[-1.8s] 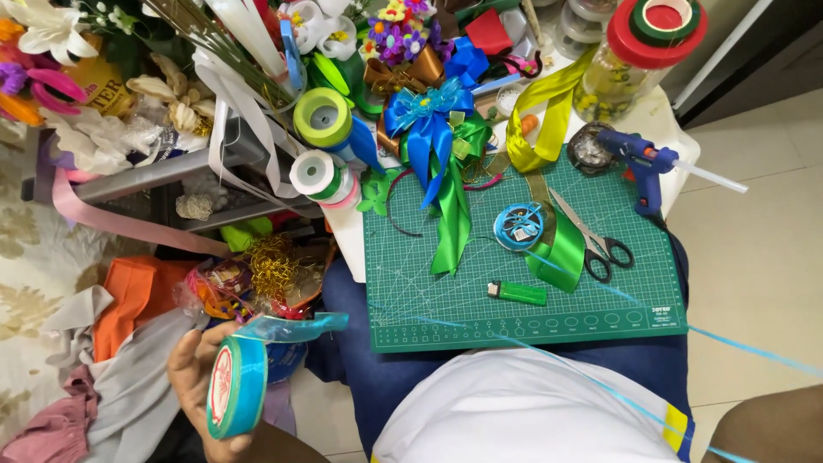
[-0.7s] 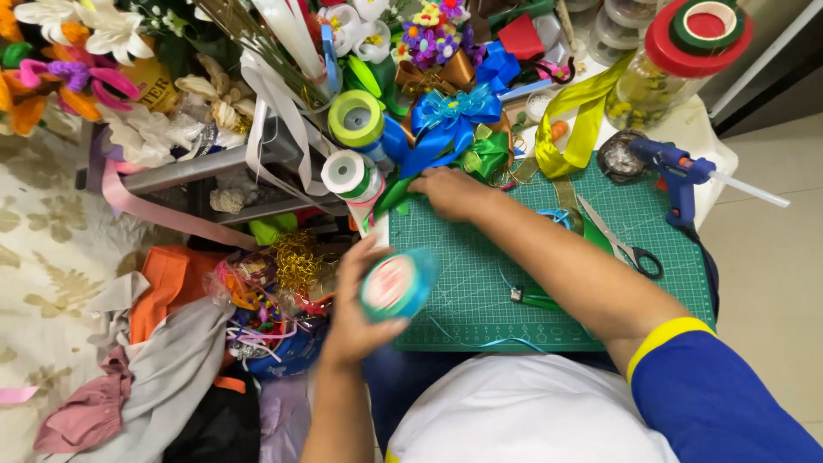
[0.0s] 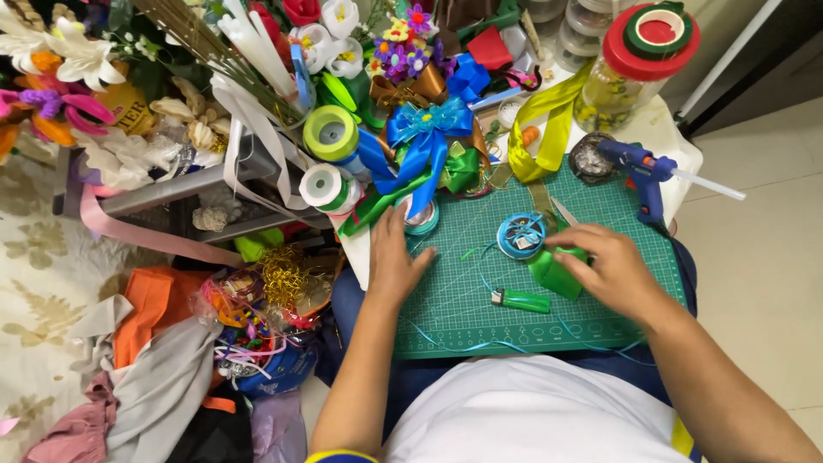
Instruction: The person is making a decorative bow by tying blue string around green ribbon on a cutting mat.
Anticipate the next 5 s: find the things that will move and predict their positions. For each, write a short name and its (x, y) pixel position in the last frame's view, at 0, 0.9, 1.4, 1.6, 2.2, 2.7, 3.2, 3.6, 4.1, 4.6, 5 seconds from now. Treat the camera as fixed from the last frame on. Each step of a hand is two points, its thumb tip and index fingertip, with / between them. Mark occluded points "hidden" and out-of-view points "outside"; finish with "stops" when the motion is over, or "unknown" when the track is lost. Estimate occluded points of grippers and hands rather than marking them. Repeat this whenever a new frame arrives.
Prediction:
spool of thin blue string: (521, 237) (527, 231) (517, 199) (531, 222) (499, 228) (492, 224) (505, 295) (509, 305) (497, 285) (487, 253) (500, 281)
length of thin blue string: (489, 345) (489, 345) (489, 345) (489, 345) (489, 345) (502, 345) hidden hidden hidden (497, 316) (501, 324)
left hand: (433, 252)/(403, 202) (537, 262)/(508, 195) (531, 236)/(474, 164) (531, 244)/(488, 176) (467, 238)/(498, 224) (506, 260)/(476, 203) (496, 334)/(506, 257) (503, 343)/(512, 266) (498, 329)/(505, 257) (489, 303)/(480, 236) (488, 325)/(492, 258)
right hand: (556, 256)/(546, 244) (540, 230)/(539, 226) (548, 248)/(562, 173) (512, 271)/(517, 218) (564, 218)/(549, 217) (522, 268)/(515, 272) (528, 275)/(516, 281) (528, 279)/(521, 286) (518, 302)/(517, 314) (512, 324)/(503, 331) (514, 323)/(509, 334)

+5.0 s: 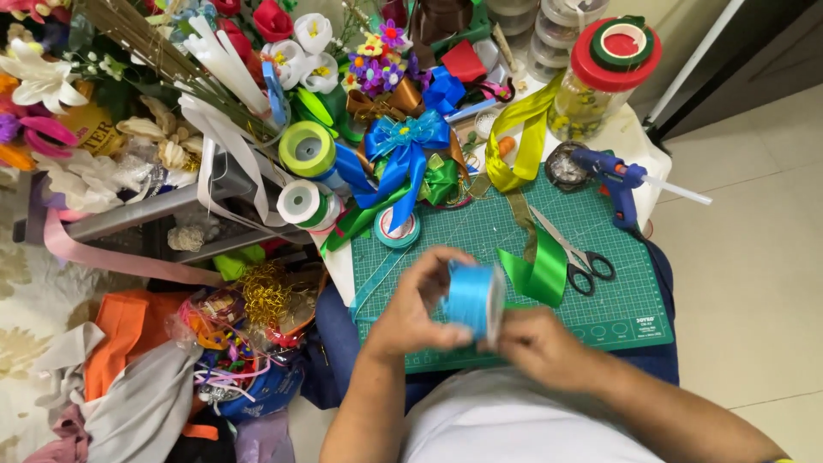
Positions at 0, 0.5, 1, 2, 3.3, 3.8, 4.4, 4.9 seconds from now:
spool of thin blue string: (475, 301) (472, 277) (464, 245) (459, 233) stops
length of thin blue string: (485, 335) (491, 346) (511, 316) (547, 270) (561, 284) (545, 275) (497, 280) (507, 282)
green lighter: (503, 310) (503, 310) (503, 310) (502, 315) (469, 158) stops
left hand: (469, 341)/(470, 272) (478, 316)/(464, 257) (471, 274)/(458, 222) (499, 332)/(500, 303) (503, 307)/(506, 309) (458, 273)/(459, 295) (476, 283)/(480, 297) (474, 285)/(478, 296)
right hand: (495, 336)/(491, 346) (511, 359)/(503, 368) (542, 353)/(529, 359) (614, 286)/(614, 284) (627, 269)/(635, 269) (622, 271)/(633, 266) (554, 279)/(551, 255) (539, 291)/(531, 293)

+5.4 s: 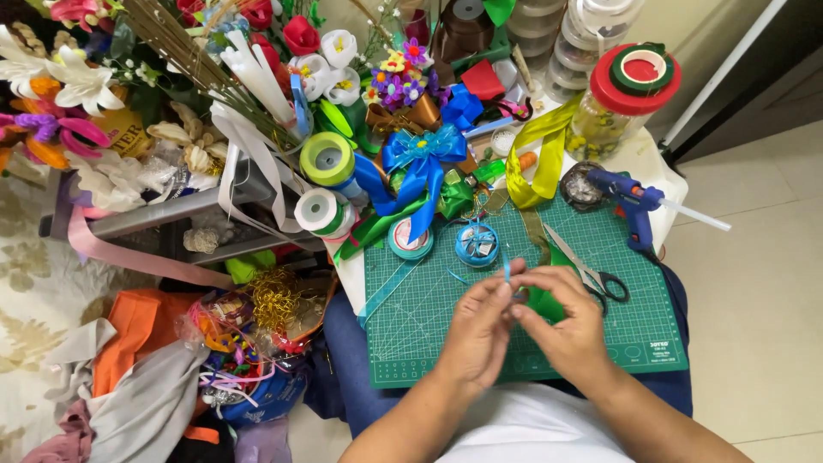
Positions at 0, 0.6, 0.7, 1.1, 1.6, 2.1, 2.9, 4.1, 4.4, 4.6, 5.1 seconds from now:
length of thin blue string: (508, 274) (481, 271) (481, 268) (481, 273) (520, 325) (512, 291) (470, 241) (452, 257) (475, 259) (486, 268) (475, 278)
left hand: (508, 288)/(513, 286) (480, 273)/(487, 274) (486, 276)/(492, 275) (418, 261)/(425, 257) (496, 261)/(526, 266) (521, 269)/(543, 296) (465, 210)/(488, 187) (434, 179)/(419, 120) (480, 251)/(491, 203) (486, 269)/(507, 223) (471, 269)/(499, 225)
right hand: (518, 302)/(518, 285) (496, 317)/(494, 280) (499, 306)/(497, 281) (544, 291)/(536, 287) (541, 326)/(538, 322) (535, 262)/(524, 261) (507, 253)/(501, 232) (501, 301)/(491, 296) (507, 242)/(494, 234) (500, 211)/(488, 211) (487, 223)/(481, 228)

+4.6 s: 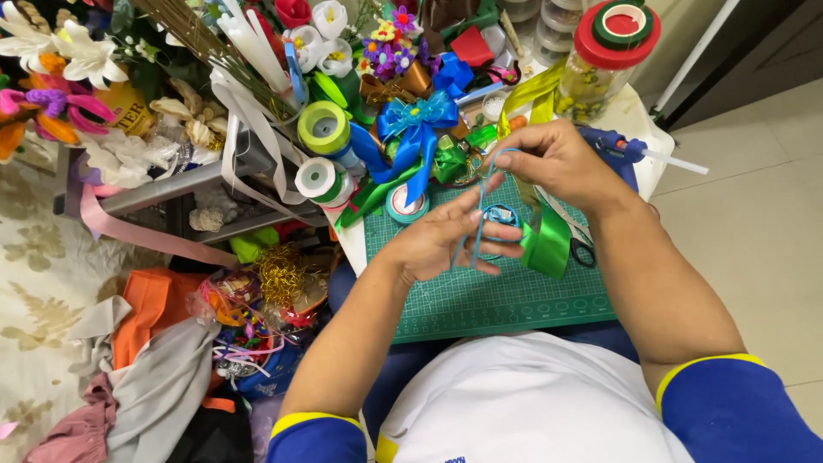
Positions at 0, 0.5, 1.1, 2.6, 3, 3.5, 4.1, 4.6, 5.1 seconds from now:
length of thin blue string: (481, 216) (471, 229) (438, 199) (458, 213) (473, 233) (456, 225) (469, 224) (481, 221) (480, 220)
left hand: (481, 218)/(500, 176) (466, 216)/(492, 176) (439, 184)/(435, 140) (455, 217)/(462, 171) (466, 260)/(489, 223) (461, 233)/(472, 190) (481, 238)/(492, 187) (461, 230)/(473, 209) (402, 216)/(406, 204)
right hand: (491, 158)/(480, 160) (481, 178)/(476, 184) (473, 238)/(466, 242) (481, 214)/(475, 214) (485, 171)/(480, 171) (486, 200)/(482, 194) (465, 230)/(464, 231) (479, 219)/(481, 220) (484, 224)/(489, 227)

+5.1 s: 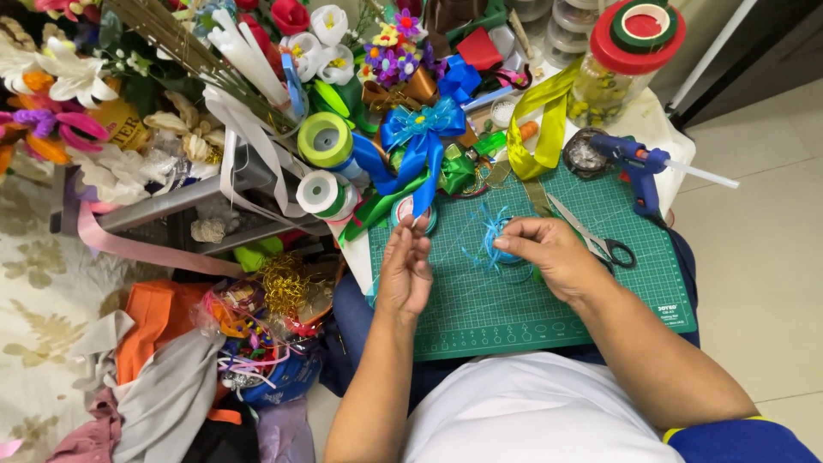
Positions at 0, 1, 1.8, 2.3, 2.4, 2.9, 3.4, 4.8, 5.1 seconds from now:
length of thin blue string: (491, 239) (498, 252) (505, 250) (501, 251) (502, 254) (498, 256) (496, 264) (488, 255) (488, 258)
left hand: (409, 233)/(412, 220) (480, 248)/(485, 218) (473, 244)/(468, 235) (495, 248)/(490, 240) (495, 248)/(489, 237) (499, 256)/(477, 217) (499, 264)/(461, 204) (487, 257)/(484, 254) (490, 256)/(475, 247)
right hand: (496, 243)/(501, 247) (515, 252)/(519, 256) (535, 240)/(539, 242) (503, 247)/(505, 250) (503, 248)/(504, 249) (499, 251)/(501, 254) (496, 259)/(499, 260) (490, 251)/(499, 254) (487, 259)/(497, 256)

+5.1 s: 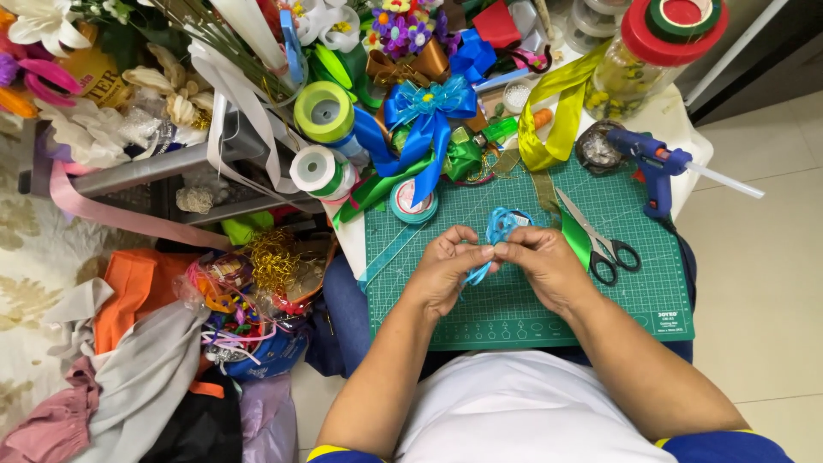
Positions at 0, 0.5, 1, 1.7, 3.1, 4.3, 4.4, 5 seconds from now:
length of thin blue string: (490, 251) (485, 267) (494, 268) (494, 255) (507, 217) (509, 238) (507, 229) (499, 249)
left hand: (492, 249)/(478, 237) (496, 265)/(484, 233) (500, 271)/(490, 235) (504, 255)/(502, 253) (506, 207)/(508, 208) (497, 230)/(499, 230) (490, 223)/(493, 224) (492, 230)/(494, 236)
right hand: (490, 252)/(500, 250) (503, 270)/(499, 256) (508, 260)/(504, 261) (504, 252)/(506, 252) (466, 278)/(462, 263) (531, 240)/(542, 214) (539, 239)/(542, 226) (546, 231)/(543, 207)

